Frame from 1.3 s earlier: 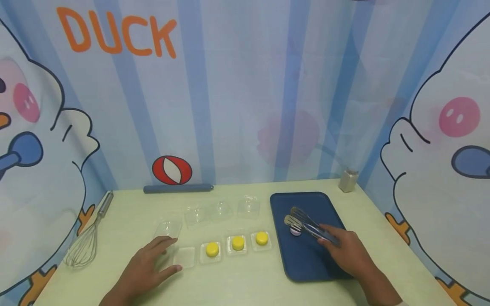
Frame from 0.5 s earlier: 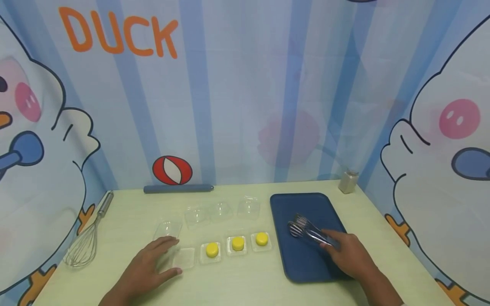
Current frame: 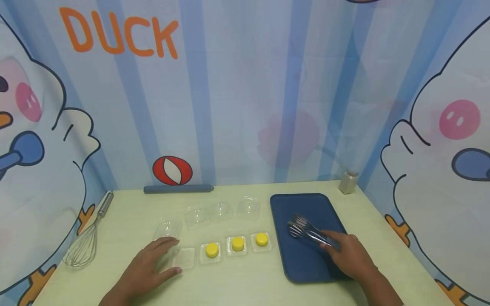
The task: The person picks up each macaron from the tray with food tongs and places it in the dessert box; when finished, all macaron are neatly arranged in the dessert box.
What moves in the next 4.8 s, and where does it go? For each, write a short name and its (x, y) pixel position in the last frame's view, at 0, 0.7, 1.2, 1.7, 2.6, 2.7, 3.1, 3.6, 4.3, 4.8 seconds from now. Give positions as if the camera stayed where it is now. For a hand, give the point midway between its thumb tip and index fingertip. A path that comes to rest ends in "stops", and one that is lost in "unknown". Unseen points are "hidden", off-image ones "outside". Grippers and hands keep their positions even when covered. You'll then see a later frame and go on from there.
metal food tongs: (319, 237) (315, 233) (307, 228) (283, 227) (240, 235) (236, 236) (222, 242) (212, 246) (208, 250) (208, 250)
pink macaron: (296, 229) (293, 223) (284, 218) (259, 219) (212, 231) (208, 232) (195, 240) (183, 247) (182, 253) (182, 254)
right hand: (313, 233) (311, 229) (303, 223) (280, 221) (238, 229) (234, 230) (224, 235) (212, 240) (207, 243) (207, 244)

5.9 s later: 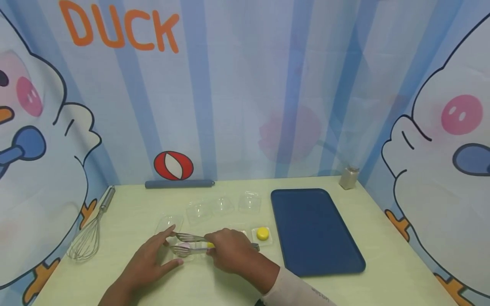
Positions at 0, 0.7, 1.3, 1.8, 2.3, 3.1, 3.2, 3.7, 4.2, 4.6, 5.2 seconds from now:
metal food tongs: (209, 243) (218, 242) (246, 230) (289, 224) (321, 222) (352, 220) (353, 221) (362, 228) (362, 231) stops
right hand: (208, 239) (218, 236) (248, 225) (284, 219) (313, 216) (343, 216) (346, 217) (352, 221) (351, 224) (351, 224) (353, 217)

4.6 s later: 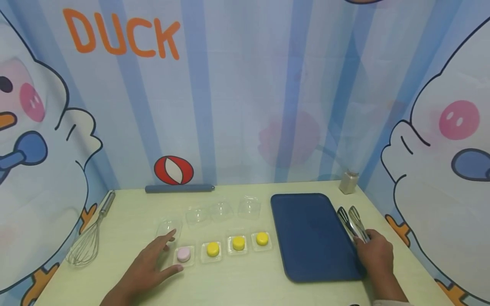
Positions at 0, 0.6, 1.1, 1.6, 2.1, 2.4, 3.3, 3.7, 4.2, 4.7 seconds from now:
left hand: (185, 240) (185, 239) (181, 233) (196, 229) (212, 217) (224, 209) (235, 202) (241, 202) (244, 203) (245, 203)
right hand: (351, 229) (353, 221) (338, 214) (315, 207) (286, 202) (276, 200) (261, 199) stops

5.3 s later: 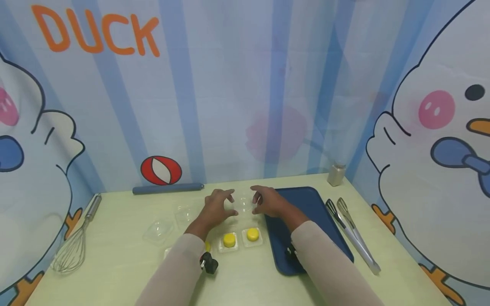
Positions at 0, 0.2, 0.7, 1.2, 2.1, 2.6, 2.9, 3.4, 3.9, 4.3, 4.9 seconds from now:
clear plastic dome lid: (243, 203) (245, 203) (245, 204) (246, 206) (249, 213) (253, 220) (253, 226) (252, 231) stops
left hand: (236, 197) (238, 197) (239, 200) (240, 202) (241, 210) (248, 215) (249, 221) (249, 225) stops
right hand: (251, 196) (250, 196) (251, 199) (252, 202) (253, 207) (254, 214) (256, 220) (255, 224) stops

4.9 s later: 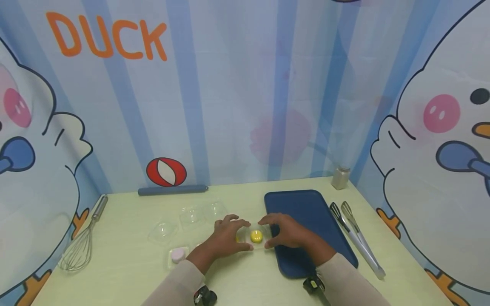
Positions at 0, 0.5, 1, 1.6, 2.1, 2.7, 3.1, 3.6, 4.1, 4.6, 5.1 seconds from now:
left hand: (251, 229) (252, 229) (248, 225) (227, 207) (218, 205) (215, 203) (215, 205) (214, 205) (215, 205) (216, 205) (219, 207)
right hand: (260, 228) (261, 228) (259, 225) (246, 214) (234, 207) (229, 203) stops

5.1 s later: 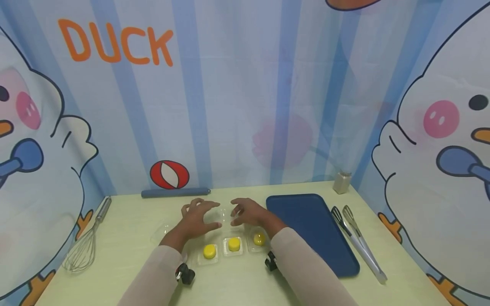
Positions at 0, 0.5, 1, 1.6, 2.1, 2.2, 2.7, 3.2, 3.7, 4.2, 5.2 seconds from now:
clear plastic dome lid: (224, 215) (226, 217) (230, 215) (230, 217) (230, 220) (230, 221) (229, 221) (228, 221) (231, 225) (232, 234) (233, 242)
left hand: (221, 210) (224, 211) (226, 207) (225, 209) (224, 215) (225, 216) (226, 216) (226, 216) (228, 220) (230, 228) (230, 235)
right hand: (232, 208) (232, 208) (235, 209) (235, 209) (236, 214) (236, 214) (233, 212) (234, 212) (234, 218) (235, 227) (237, 233)

